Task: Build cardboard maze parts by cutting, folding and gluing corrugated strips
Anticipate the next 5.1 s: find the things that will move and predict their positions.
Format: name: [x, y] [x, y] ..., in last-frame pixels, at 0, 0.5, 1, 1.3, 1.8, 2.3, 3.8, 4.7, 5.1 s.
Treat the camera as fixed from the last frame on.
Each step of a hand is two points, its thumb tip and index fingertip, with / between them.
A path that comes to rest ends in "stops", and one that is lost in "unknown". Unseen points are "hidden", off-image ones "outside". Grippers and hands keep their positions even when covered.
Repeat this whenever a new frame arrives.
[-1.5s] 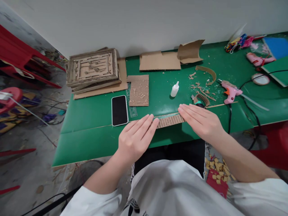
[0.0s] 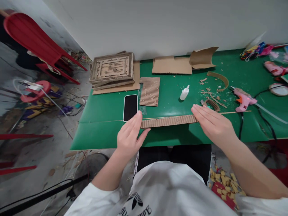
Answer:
cardboard tray with corrugated walls: [168, 122] [171, 122] [175, 122] [174, 122] [175, 127] [175, 126] [178, 117] stops
small white glue bottle: [184, 94] [184, 94] [184, 94] [184, 94] [184, 94] [184, 94] [187, 85] stops
left hand: [147, 128]/[145, 115] [144, 129]/[150, 120] [144, 127]/[145, 116] [147, 128]/[140, 114] [150, 113]/[145, 101] [158, 113]/[153, 106] [182, 140]/[182, 129] [182, 134]/[184, 128] [181, 130]/[184, 124]
right hand: [199, 119]/[192, 110] [201, 119]/[195, 110] [201, 123]/[209, 108] [199, 125]/[214, 105] [202, 111]/[207, 97] [194, 112]/[195, 104] [183, 89]/[185, 86] [235, 103]/[230, 111] [247, 101]/[244, 110]

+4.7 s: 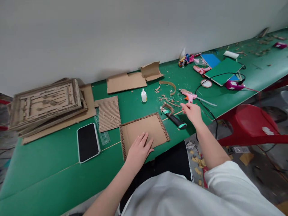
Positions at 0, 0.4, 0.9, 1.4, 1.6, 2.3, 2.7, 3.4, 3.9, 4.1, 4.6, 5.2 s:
pink hot glue gun with glue stick: [189, 96] [190, 96] [189, 95] [189, 96] [189, 96] [189, 96] [189, 96] [189, 96] [189, 96] [188, 95] [194, 94] [195, 90]
left hand: [152, 146]/[153, 139] [150, 142]/[151, 135] [149, 142]/[151, 136] [150, 142]/[151, 135] [150, 142]/[151, 135] [138, 146]/[140, 147] [151, 150]/[142, 132] [101, 130]/[101, 126] [113, 121]/[112, 115] [114, 124]/[115, 120] [115, 125]/[117, 121] [115, 126]/[117, 121]
right hand: [182, 103]/[181, 110] [190, 97]/[192, 104] [186, 98]/[191, 102] [194, 106]/[191, 103] [193, 106]/[190, 104] [190, 116]/[187, 118] [151, 134]/[135, 130] [142, 142]/[145, 150] [189, 105]/[189, 107] [188, 102]/[192, 105] [194, 101]/[198, 98] [198, 97]/[201, 92]

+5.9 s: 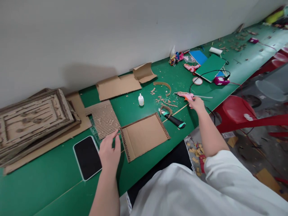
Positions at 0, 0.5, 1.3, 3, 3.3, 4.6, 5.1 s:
pink hot glue gun with glue stick: [187, 97] [187, 97] [189, 95] [191, 102] stops
left hand: [117, 136]/[118, 131] [116, 136]/[117, 131] [117, 137]/[118, 131] [209, 116]/[215, 124] [212, 118]/[213, 125] [210, 117]/[211, 123] [208, 115]/[210, 121]
right hand: [187, 100]/[189, 100] [195, 100]/[193, 103] [188, 102]/[192, 98] [184, 106]/[181, 100] [185, 104]/[184, 101] unknown

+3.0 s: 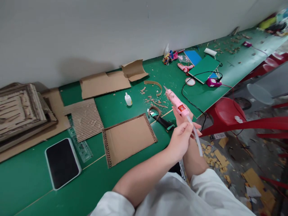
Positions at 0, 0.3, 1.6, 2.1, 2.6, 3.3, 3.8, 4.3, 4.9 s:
pink hot glue gun with glue stick: [178, 104] [179, 104] [179, 105] [178, 105] [181, 99] [180, 97] stops
left hand: [194, 121]/[201, 129] [197, 123]/[198, 131] [195, 122]/[197, 128] [192, 120]/[195, 126] [191, 124]/[194, 127] [166, 146]/[168, 146] [114, 154]/[126, 161] [122, 153]/[121, 145] [131, 153]/[131, 146]

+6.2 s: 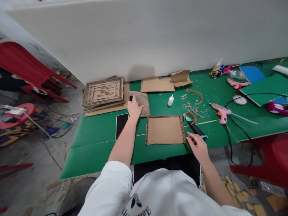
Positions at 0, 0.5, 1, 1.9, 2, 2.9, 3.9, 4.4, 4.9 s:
notched corrugated cardboard sheet: [142, 104] [133, 109] [144, 140] [166, 154] [166, 155] [161, 152] [209, 111] [216, 115] [165, 139]
smooth rectangular cardboard sheet: [158, 85] [158, 85] [158, 85] [158, 85] [158, 85] [158, 85] [160, 86] [153, 85] [150, 113]
left hand: [144, 105]/[133, 95] [134, 115]/[130, 111] [147, 150]/[142, 143] [147, 164]/[146, 148] [152, 162]/[149, 147] [145, 158]/[140, 157] [153, 91]/[142, 86] [143, 89]/[141, 88] [130, 128]/[128, 123]
right hand: [188, 138]/[186, 134] [179, 141]/[178, 133] [175, 139]/[174, 133] [179, 146]/[176, 144] [179, 147]/[175, 145] [184, 148]/[183, 147] [223, 124]/[225, 125] [236, 126]/[236, 126] [186, 139]/[189, 121]

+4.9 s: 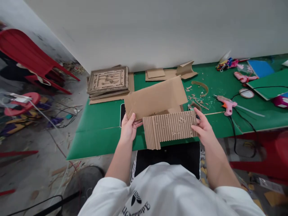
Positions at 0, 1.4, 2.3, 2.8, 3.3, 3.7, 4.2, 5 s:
notched corrugated cardboard sheet: [170, 127] [168, 137] [171, 139] [187, 137] [192, 138] [188, 137] [188, 138] [184, 138]
smooth rectangular cardboard sheet: [156, 98] [158, 115] [162, 115] [190, 110] [194, 112] [192, 113] [193, 112] [187, 113]
left hand: [136, 112]/[133, 109] [142, 128]/[138, 123] [144, 129]/[141, 124] [133, 112]/[124, 103] [131, 115]/[121, 108] [133, 127]/[125, 120] [129, 126]/[123, 120] [135, 127]/[134, 123]
right hand: [192, 125]/[195, 109] [187, 123]/[186, 119] [189, 121]/[188, 119] [210, 124]/[211, 124] [212, 126]/[215, 125] [207, 125]/[210, 127] [208, 125]/[210, 127] [202, 125]/[206, 126]

